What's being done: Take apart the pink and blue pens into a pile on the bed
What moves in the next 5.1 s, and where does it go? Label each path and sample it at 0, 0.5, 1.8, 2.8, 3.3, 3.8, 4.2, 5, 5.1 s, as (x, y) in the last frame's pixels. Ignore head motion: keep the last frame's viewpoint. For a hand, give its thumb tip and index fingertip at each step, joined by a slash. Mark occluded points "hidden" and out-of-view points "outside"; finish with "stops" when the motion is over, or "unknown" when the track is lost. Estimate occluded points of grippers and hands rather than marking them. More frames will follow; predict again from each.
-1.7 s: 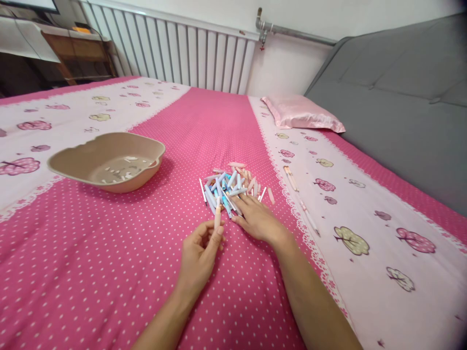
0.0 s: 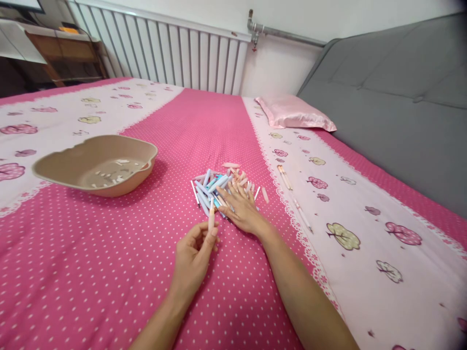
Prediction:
pale pink pen: (212, 219) (211, 219) (212, 220) (212, 220) (222, 223) stops
pink pen cap: hidden hidden (251, 189) (252, 175) (241, 176) (237, 179) (228, 189) stops
left hand: (217, 230)/(218, 226) (217, 229)/(218, 226) (217, 231)/(218, 229) (218, 231)/(220, 229) (224, 237)/(226, 232) (225, 237)/(227, 233) (223, 237)/(227, 232) (221, 237)/(228, 232) (221, 237)/(229, 235)

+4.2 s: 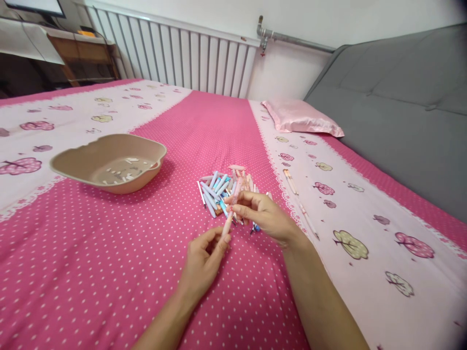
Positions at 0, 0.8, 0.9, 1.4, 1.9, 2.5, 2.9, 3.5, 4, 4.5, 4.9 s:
pink pen cap: (237, 191) (238, 191) (238, 191) (246, 182) (272, 194) hidden hidden hidden hidden hidden hidden
pale pink pen cap: hidden hidden hidden hidden hidden hidden (255, 186) (254, 190) (252, 177) (245, 181) (239, 184)
right hand: (232, 208)/(226, 204) (234, 213)/(224, 207) (234, 213)/(225, 209) (237, 203)/(233, 200) (266, 192)/(269, 193) (250, 195)/(246, 184) (262, 192)/(261, 191) (258, 194)/(258, 194) (249, 185)/(244, 190) (238, 197)/(234, 197) (234, 203)/(231, 203)

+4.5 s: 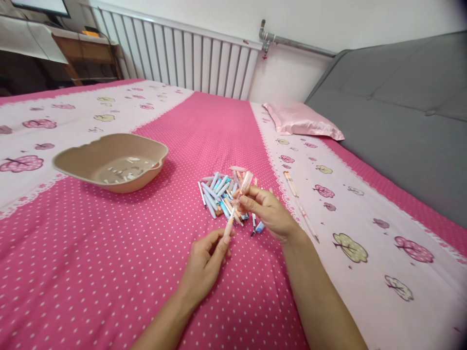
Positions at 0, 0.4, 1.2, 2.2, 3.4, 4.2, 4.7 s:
pale pink pen: (228, 227) (228, 226) (227, 226) (229, 227) (219, 223) (222, 224) (229, 226)
pale pink pen cap: (247, 182) (241, 186) (237, 190) (263, 173) (275, 204) stops
left hand: (229, 238)/(234, 235) (227, 238)/(233, 236) (226, 237)/(234, 236) (228, 237)/(234, 239) (225, 232)/(226, 227) (225, 235)/(227, 227) (230, 238)/(231, 228)
right hand: (239, 198)/(236, 198) (235, 204)/(232, 204) (233, 210)/(228, 208) (255, 184)/(250, 184) (237, 206)/(235, 204) (244, 192)/(247, 194) (244, 188)/(239, 191)

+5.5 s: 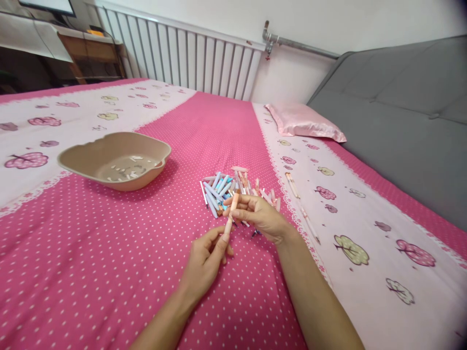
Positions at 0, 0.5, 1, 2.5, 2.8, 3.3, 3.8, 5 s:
pale pink pen: (228, 227) (228, 229) (227, 230) (227, 231) (226, 231) (227, 233) (228, 228) (229, 240)
orange-ended pen barrel: (234, 203) (233, 205) (231, 206) (229, 206) (228, 206) (229, 206) (236, 222) (228, 210)
left hand: (229, 236)/(233, 227) (230, 236)/(234, 230) (229, 235)/(234, 234) (228, 234)/(234, 231) (227, 234)/(234, 231) (228, 235)/(235, 244) (222, 234)/(220, 228) (233, 242)/(238, 249)
right hand: (231, 214)/(225, 204) (229, 218)/(224, 206) (227, 217)/(220, 202) (227, 219)/(219, 203) (226, 216)/(220, 203) (227, 218)/(220, 206) (227, 235)/(218, 227) (225, 209)/(214, 204)

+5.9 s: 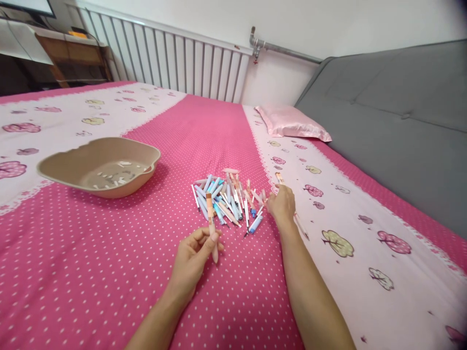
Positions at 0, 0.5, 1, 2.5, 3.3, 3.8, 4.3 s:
pale pink pen: (213, 231) (209, 230) (202, 226) (200, 221) (213, 235) (215, 235) (206, 226)
orange-ended pen barrel: (209, 205) (205, 206) (198, 204) (198, 212) (217, 229) (220, 230) (206, 218)
pair of peach-pink pens: (279, 179) (279, 180) (256, 167) (210, 206) (230, 224) (231, 224) (220, 215)
small blue end cap: (253, 212) (253, 212) (253, 212) (255, 211) (258, 197) (249, 206) (228, 199)
left hand: (219, 234)/(221, 236) (214, 230)/(220, 231) (204, 228)/(214, 227) (212, 226)/(216, 225) (224, 237)/(225, 237) (224, 239)/(228, 234) (219, 233)/(222, 234)
right hand: (275, 193)/(277, 185) (282, 186)/(282, 187) (254, 177)/(250, 174) (255, 206)/(247, 201) (262, 197)/(256, 185) (252, 209)/(247, 197) (251, 202)/(246, 180)

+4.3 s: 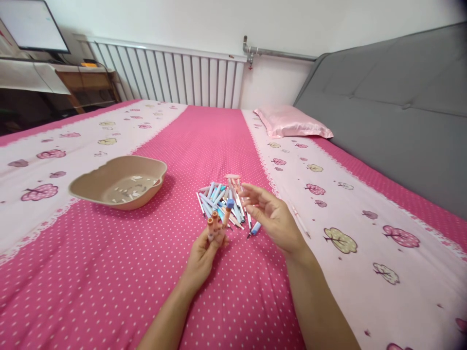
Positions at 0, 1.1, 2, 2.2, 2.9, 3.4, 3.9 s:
pale pink pen: (211, 230) (197, 223) (198, 223) (197, 223) (195, 223) (204, 225) (204, 225)
orange-ended pen barrel: (210, 223) (193, 214) (196, 213) (194, 212) (192, 214) (204, 216) (203, 216)
pair of peach-pink pens: (222, 220) (206, 213) (207, 213) (206, 213) (205, 213) (214, 216) (214, 213)
small blue end cap: (230, 204) (209, 195) (209, 195) (208, 194) (206, 194) (217, 197) (248, 185)
left hand: (222, 235)/(226, 236) (210, 229)/(213, 227) (210, 229)/(214, 228) (209, 229)/(213, 227) (209, 228)/(213, 228) (215, 232)/(218, 235) (215, 231)/(219, 233)
right hand: (247, 206)/(242, 187) (236, 205)/(234, 203) (221, 204)/(216, 198) (222, 205)/(218, 199) (221, 204)/(220, 196) (226, 195)/(218, 192) (243, 189)/(241, 186)

